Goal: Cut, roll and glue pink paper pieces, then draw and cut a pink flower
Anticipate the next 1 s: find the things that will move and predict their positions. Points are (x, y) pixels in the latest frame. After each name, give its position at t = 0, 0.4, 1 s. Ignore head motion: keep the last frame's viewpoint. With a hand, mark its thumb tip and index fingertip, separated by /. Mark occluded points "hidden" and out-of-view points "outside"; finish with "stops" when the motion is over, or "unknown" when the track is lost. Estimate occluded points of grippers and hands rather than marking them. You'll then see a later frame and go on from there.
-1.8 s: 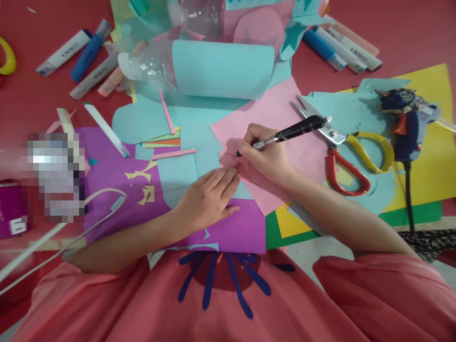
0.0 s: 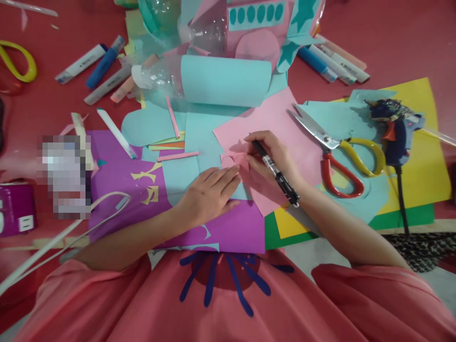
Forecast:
black pen: (276, 174) (299, 174) (277, 169)
small pink paper piece: (242, 162) (246, 166) (225, 161)
left hand: (238, 198)/(239, 177) (232, 172)/(228, 159) (232, 175)/(233, 182)
right hand: (248, 157)/(245, 145) (258, 150)/(268, 138) (264, 146)/(246, 142)

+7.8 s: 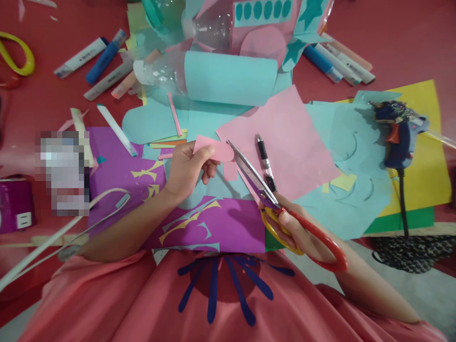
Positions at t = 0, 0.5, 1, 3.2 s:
scissors with red and yellow handles: hidden (278, 209) hidden (292, 209)
small pink paper piece: (214, 149) (212, 147) (201, 125) (188, 103)
small pink paper piece: (231, 171) (231, 171) (231, 171) (225, 163)
left hand: (215, 150)/(213, 166) (217, 141)/(210, 159) (199, 126)/(194, 131) (231, 172)/(225, 126)

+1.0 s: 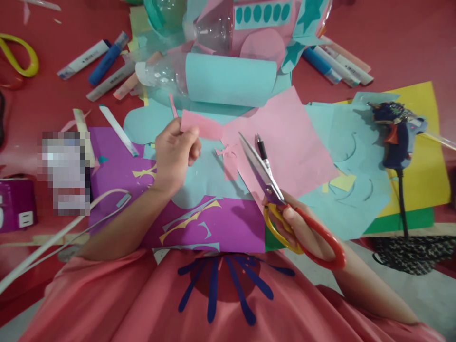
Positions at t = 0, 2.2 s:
small pink paper piece: (202, 125) (189, 104)
left hand: (200, 126)/(195, 131) (231, 172)/(225, 127)

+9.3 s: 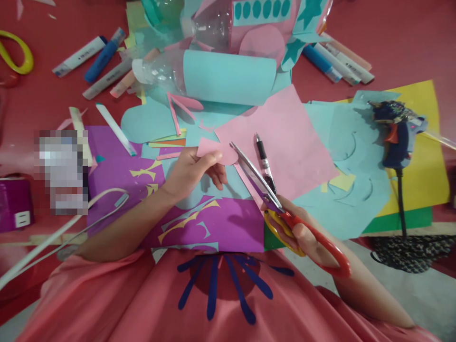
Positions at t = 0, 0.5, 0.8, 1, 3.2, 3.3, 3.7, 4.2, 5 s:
small pink paper piece: (187, 103) (187, 103) (187, 103) (187, 103) (187, 103) (187, 103) (187, 103) (187, 120) (214, 128)
small pink paper piece: (218, 151) (216, 148) (216, 149) (217, 149) (225, 161) (225, 164) (226, 157) stops
left hand: (225, 156)/(222, 174) (223, 148)/(221, 171) (224, 147)/(220, 171) (225, 150)/(219, 170) (229, 157)/(225, 161) (235, 162)/(224, 163) (229, 159)/(229, 154) (187, 117)/(184, 118) (221, 148)/(218, 152)

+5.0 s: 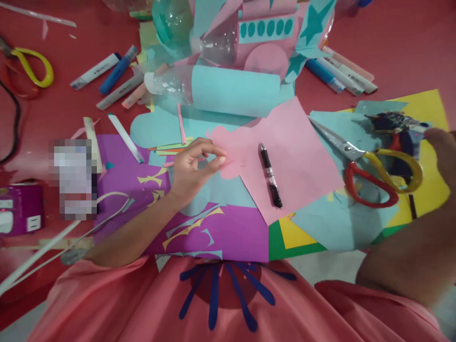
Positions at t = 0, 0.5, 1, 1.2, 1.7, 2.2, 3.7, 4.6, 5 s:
dark blue hot glue gun: (403, 131) (414, 130) hidden (324, 174) (281, 162) (279, 164) (284, 161) stops
small pink paper piece: (221, 139) (225, 136) (232, 144) (232, 143) (231, 139) (233, 138) (231, 135) stops
small pink paper piece: (231, 168) (231, 168) (232, 180) (232, 182) (235, 178) stops
left hand: (227, 157)/(223, 160) (229, 164)/(225, 151) (231, 172)/(236, 149) (233, 174)/(237, 148) (234, 175)/(239, 144) (234, 175)/(241, 143) (233, 174)/(238, 141) stops

